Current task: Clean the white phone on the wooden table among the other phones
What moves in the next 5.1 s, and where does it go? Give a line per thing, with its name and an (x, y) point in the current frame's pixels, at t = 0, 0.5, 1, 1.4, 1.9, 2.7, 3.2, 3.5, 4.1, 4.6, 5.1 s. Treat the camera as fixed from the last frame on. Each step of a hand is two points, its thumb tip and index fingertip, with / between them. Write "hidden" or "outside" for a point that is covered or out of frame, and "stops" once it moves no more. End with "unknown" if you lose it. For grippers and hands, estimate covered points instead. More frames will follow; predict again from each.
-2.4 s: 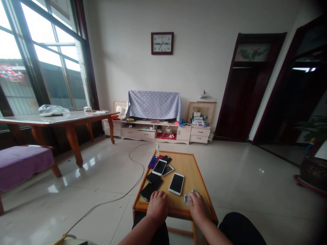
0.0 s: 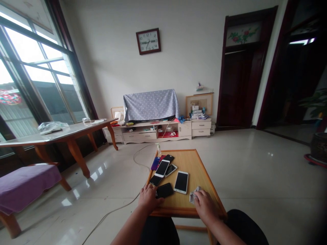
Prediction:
white phone: (181, 182) (181, 182) (181, 182) (181, 182) (181, 182) (181, 182) (181, 182) (181, 182) (183, 183) (182, 182) (186, 191)
black phone with white sticker: (162, 191) (162, 191) (156, 187) (154, 184) (153, 184) (155, 186) (153, 191) stops
left hand: (162, 201)/(158, 191) (162, 200)/(156, 189) (154, 195)/(151, 183) (149, 191)/(152, 180) (158, 194)/(156, 185) (162, 197)/(159, 187) (176, 203)/(175, 192) (182, 195)/(176, 184) (183, 194)/(177, 183) (189, 191)/(180, 181) (185, 205)/(182, 189)
right hand: (197, 198)/(193, 196) (198, 198)/(193, 197) (197, 198)/(193, 196) (197, 198)/(193, 196) (197, 199)/(193, 197) (197, 198)/(193, 196) (197, 199)/(193, 196) (197, 198)/(193, 194) (198, 198)/(193, 197) (198, 197)/(193, 197) (199, 188)/(197, 188)

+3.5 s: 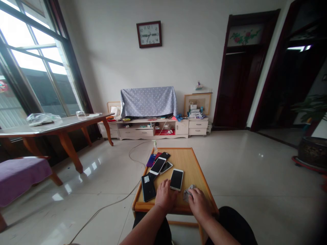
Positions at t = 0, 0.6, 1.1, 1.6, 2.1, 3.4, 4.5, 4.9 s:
white phone: (177, 180) (178, 180) (177, 179) (181, 188) (178, 189) (179, 190) (178, 190) (180, 190)
crumpled white wipe: (188, 193) (189, 193) (191, 189) (191, 187) (182, 187) (178, 190) (182, 185) (175, 193)
left hand: (176, 193)/(171, 182) (177, 191)/(172, 180) (183, 189)/(175, 178) (179, 202)/(177, 186) (179, 200)/(173, 189) (175, 202)/(171, 191) (175, 203)/(170, 190) (173, 203)/(171, 190)
right hand: (192, 196)/(188, 192) (193, 195)/(187, 194) (192, 194)/(187, 194) (194, 186)/(191, 186) (186, 188)/(182, 187) (177, 199)/(175, 191) (180, 190)/(179, 186) (173, 201)/(171, 193)

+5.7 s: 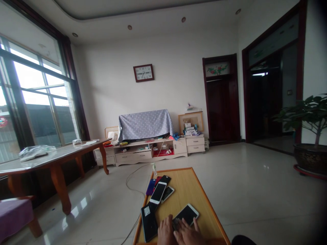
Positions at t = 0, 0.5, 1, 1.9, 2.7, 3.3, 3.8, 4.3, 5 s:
crumpled white wipe: (177, 223) (184, 216) (180, 216) (187, 204) (174, 215) (181, 208) (179, 223) (183, 222) (180, 218)
left hand: (174, 234)/(171, 217) (177, 236)/(172, 218) (177, 233)/(171, 218) (180, 236)/(170, 215) (177, 235)/(169, 215) (177, 238)/(170, 215) (177, 237)/(171, 217) (179, 236)/(172, 219) (181, 233)/(174, 221)
right hand: (175, 231)/(172, 224) (180, 226)/(180, 219) (177, 225)/(176, 220) (185, 212)/(182, 205) (178, 223)/(172, 217) (182, 220)/(177, 212) (179, 231)/(174, 227) (183, 228)/(180, 225) (183, 219)/(180, 211)

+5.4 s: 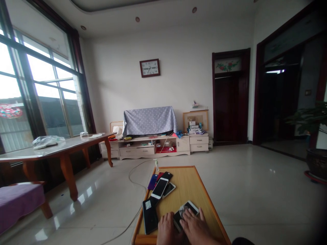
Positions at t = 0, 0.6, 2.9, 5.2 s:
crumpled white wipe: (182, 211) (188, 205) (182, 209) (184, 212)
left hand: (180, 230)/(174, 217) (180, 236)/(174, 216) (178, 230)/(171, 209) (175, 231)/(171, 214)
right hand: (181, 220)/(181, 214) (184, 210)/(184, 211) (184, 219)/(180, 214) (183, 218)/(181, 215)

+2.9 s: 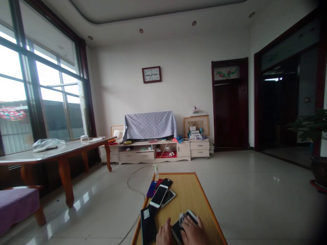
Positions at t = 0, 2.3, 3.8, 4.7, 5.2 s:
crumpled white wipe: (182, 218) (184, 223) (174, 224) (185, 212) (182, 224)
right hand: (184, 230)/(180, 224) (184, 229)/(181, 225) (174, 236)/(168, 229) (185, 223)/(181, 214) (184, 239)/(177, 229)

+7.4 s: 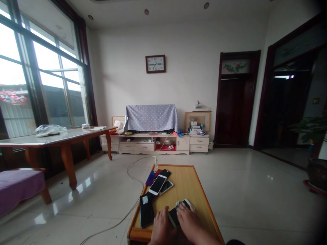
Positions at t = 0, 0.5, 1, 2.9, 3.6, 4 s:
crumpled white wipe: (179, 205) (181, 199) (183, 214) (199, 209) hidden hidden
left hand: (174, 227)/(167, 208) (174, 228)/(168, 208) (176, 227)/(172, 212) (175, 206)/(177, 212) (181, 228)/(174, 209) (177, 230)/(173, 212)
right hand: (177, 212)/(174, 208) (180, 206)/(178, 201) (183, 232)/(180, 217) (201, 210)/(197, 209) (197, 213)/(192, 214) (197, 209)/(191, 209)

